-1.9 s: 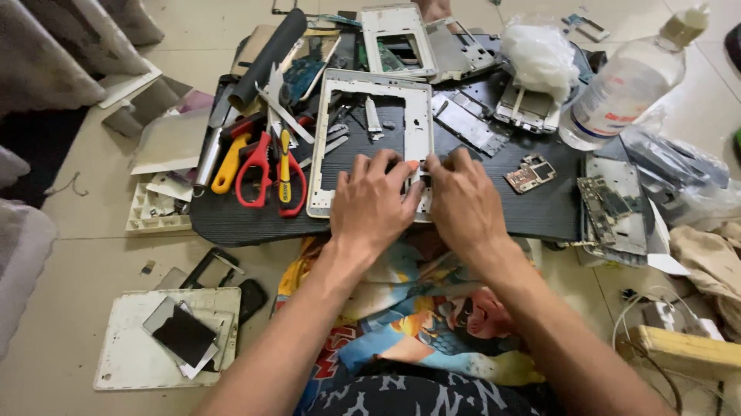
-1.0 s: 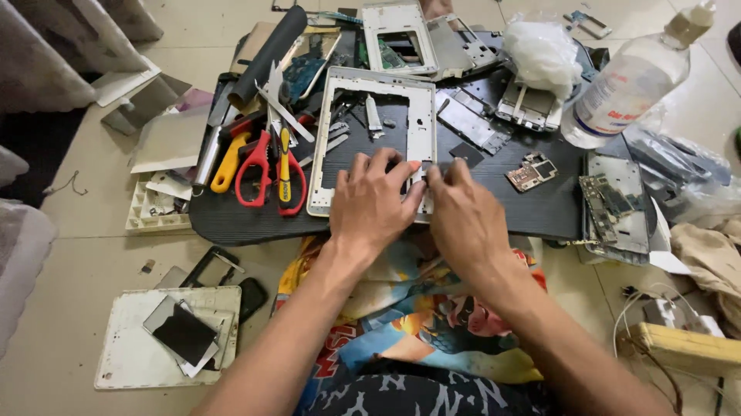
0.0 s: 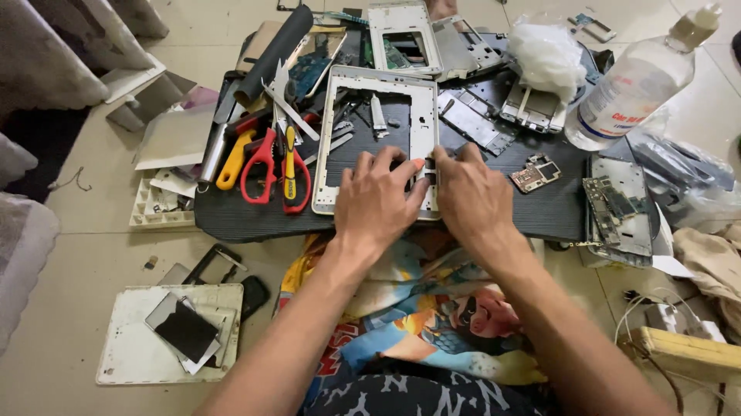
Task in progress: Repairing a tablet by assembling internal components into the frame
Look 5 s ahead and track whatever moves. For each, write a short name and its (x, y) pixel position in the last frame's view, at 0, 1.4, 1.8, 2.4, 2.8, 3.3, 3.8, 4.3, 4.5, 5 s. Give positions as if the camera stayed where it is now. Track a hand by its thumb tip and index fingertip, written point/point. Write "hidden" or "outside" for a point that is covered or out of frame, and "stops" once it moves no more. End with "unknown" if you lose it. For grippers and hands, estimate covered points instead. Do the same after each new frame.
white tablet frame: (377, 141) (378, 139) (381, 139) (375, 139) (378, 138) (395, 136) (404, 153) stops
left hand: (422, 183)/(416, 173) (422, 178)/(417, 169) (427, 180)/(418, 173) (420, 179)/(415, 169) (421, 177)/(415, 162) (442, 180)/(434, 169) (448, 189)/(440, 179) (451, 186)/(445, 171) stops
right hand: (448, 164)/(433, 152) (437, 157)/(429, 133) (435, 149)/(435, 135) (439, 180)/(426, 161) (444, 170)/(456, 147) (455, 175)/(463, 166) (466, 182)/(472, 180) (468, 184)/(473, 178) (475, 169)/(478, 167) (472, 184)/(481, 176)

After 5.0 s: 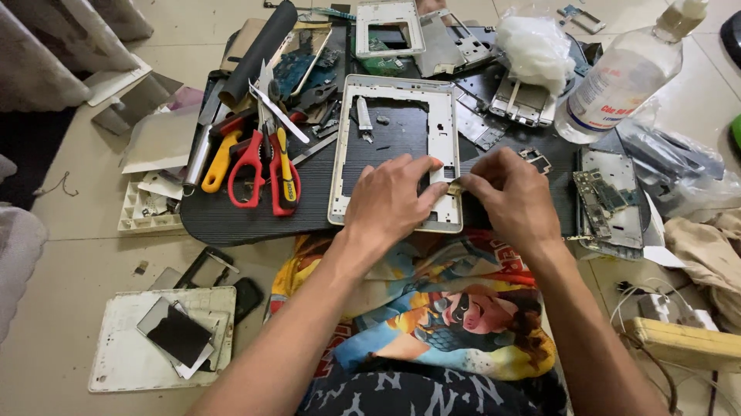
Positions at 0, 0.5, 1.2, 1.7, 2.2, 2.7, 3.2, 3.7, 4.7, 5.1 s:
left hand: (443, 184)/(436, 168) (448, 185)/(438, 169) (419, 185)/(428, 168) (421, 187)/(430, 175) (419, 189)/(428, 177) (421, 185)/(428, 171) (425, 189)/(438, 169) (441, 181)/(436, 168) (355, 156)/(360, 154) (366, 156)/(369, 151)
right hand: (463, 183)/(472, 175) (460, 190)/(464, 188) (452, 182)/(451, 173) (448, 189)/(445, 178) (432, 194)/(435, 171) (435, 200)/(435, 174) (436, 201)/(437, 166) (405, 239)/(462, 171) (372, 224)/(451, 146) (435, 177)/(476, 135)

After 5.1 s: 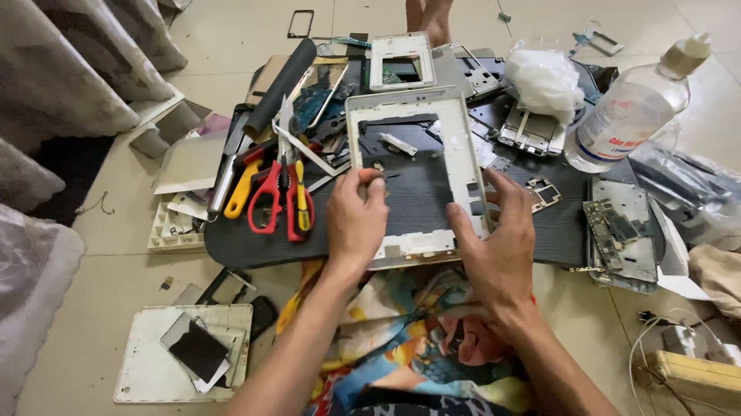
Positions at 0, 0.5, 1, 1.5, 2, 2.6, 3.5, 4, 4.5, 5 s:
white tablet frame: (417, 176) (434, 164) (417, 170) (409, 145) (444, 175) (415, 160) (400, 208) (400, 212) (409, 227) (407, 230)
left hand: (383, 187)/(386, 182) (390, 169)/(395, 165) (381, 175)/(386, 171) (373, 163)/(375, 159) (398, 186)/(400, 176) (379, 176)/(386, 170) (417, 168)/(415, 173) (433, 189)/(439, 181) (423, 191)/(425, 191) (404, 177)/(412, 178)
right hand: (449, 208)/(488, 169) (478, 206)/(523, 181) (477, 187)/(494, 169) (480, 149)/(489, 113) (502, 228)/(529, 187) (487, 196)/(504, 161) (494, 179)/(493, 170) (493, 183)/(496, 171) (497, 188)/(495, 175) (491, 192)/(487, 184)

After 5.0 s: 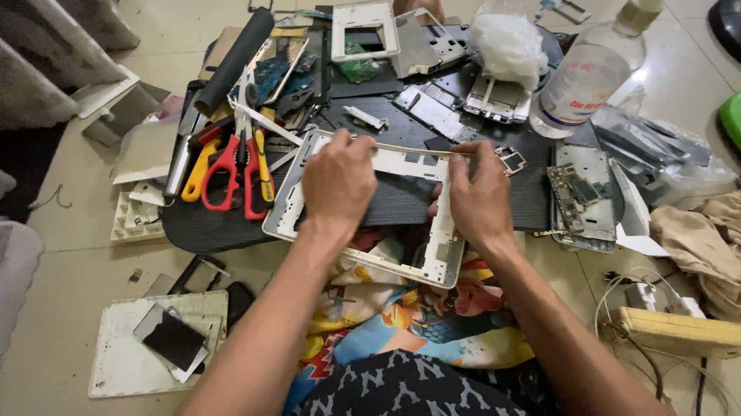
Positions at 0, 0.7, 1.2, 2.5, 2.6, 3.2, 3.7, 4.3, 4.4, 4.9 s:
left hand: (364, 150)/(374, 151) (385, 160)/(397, 160) (361, 149)/(369, 151) (392, 153)/(397, 154) (383, 151)/(388, 151) (394, 151)/(396, 147) (412, 154)/(418, 154) (407, 156)/(415, 157) (394, 156)/(404, 157) (395, 144)/(398, 139)
right hand: (451, 161)/(448, 153) (449, 161)/(446, 151) (454, 162)/(452, 153) (450, 162)/(447, 153) (449, 163)/(448, 154) (453, 161)/(452, 153) (447, 163)/(444, 155) (446, 163)/(445, 156) (447, 163)/(446, 155) (469, 154)/(465, 144)

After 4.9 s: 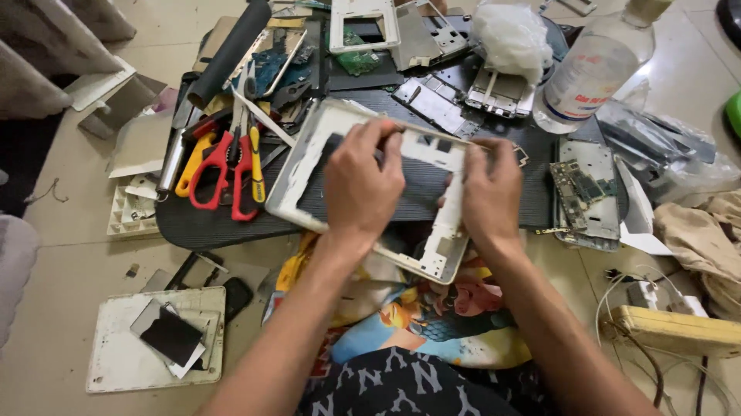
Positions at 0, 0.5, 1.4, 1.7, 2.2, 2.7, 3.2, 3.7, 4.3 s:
white tablet frame: (373, 188) (426, 150) (431, 149) (431, 149) (432, 157) (419, 151) (359, 189) (348, 198) (344, 198)
small metal razor blade: hidden hidden hidden hidden (355, 125) (403, 139) (406, 137) (393, 145) (383, 147)
left hand: (397, 139)/(401, 135) (336, 159)/(341, 152) (305, 133)/(303, 124) (305, 122)/(305, 120) (360, 118)/(356, 107) (404, 149)/(395, 137) (403, 145)/(399, 142) (393, 152)/(398, 152) (389, 151)/(389, 153)
right hand: (472, 150)/(469, 140) (525, 157)/(529, 148) (519, 159)/(528, 147) (515, 157)/(525, 145) (514, 159)/(522, 153) (521, 159)/(525, 152) (468, 158)/(460, 150) (442, 165)/(437, 160) (445, 167)/(440, 165)

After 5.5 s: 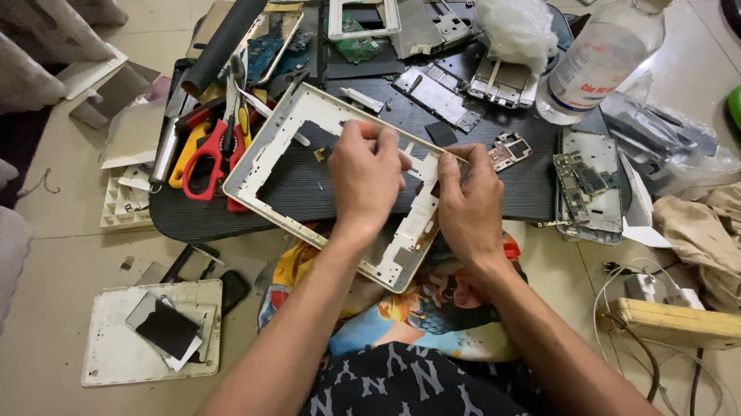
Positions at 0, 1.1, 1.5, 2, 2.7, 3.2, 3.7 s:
small metal razor blade: (383, 132) (365, 129) (359, 122) (365, 123) (384, 132) stops
left hand: (393, 132)/(395, 137) (369, 136)/(374, 136) (369, 130)/(373, 131) (368, 127)/(372, 129) (390, 135)/(390, 139) stops

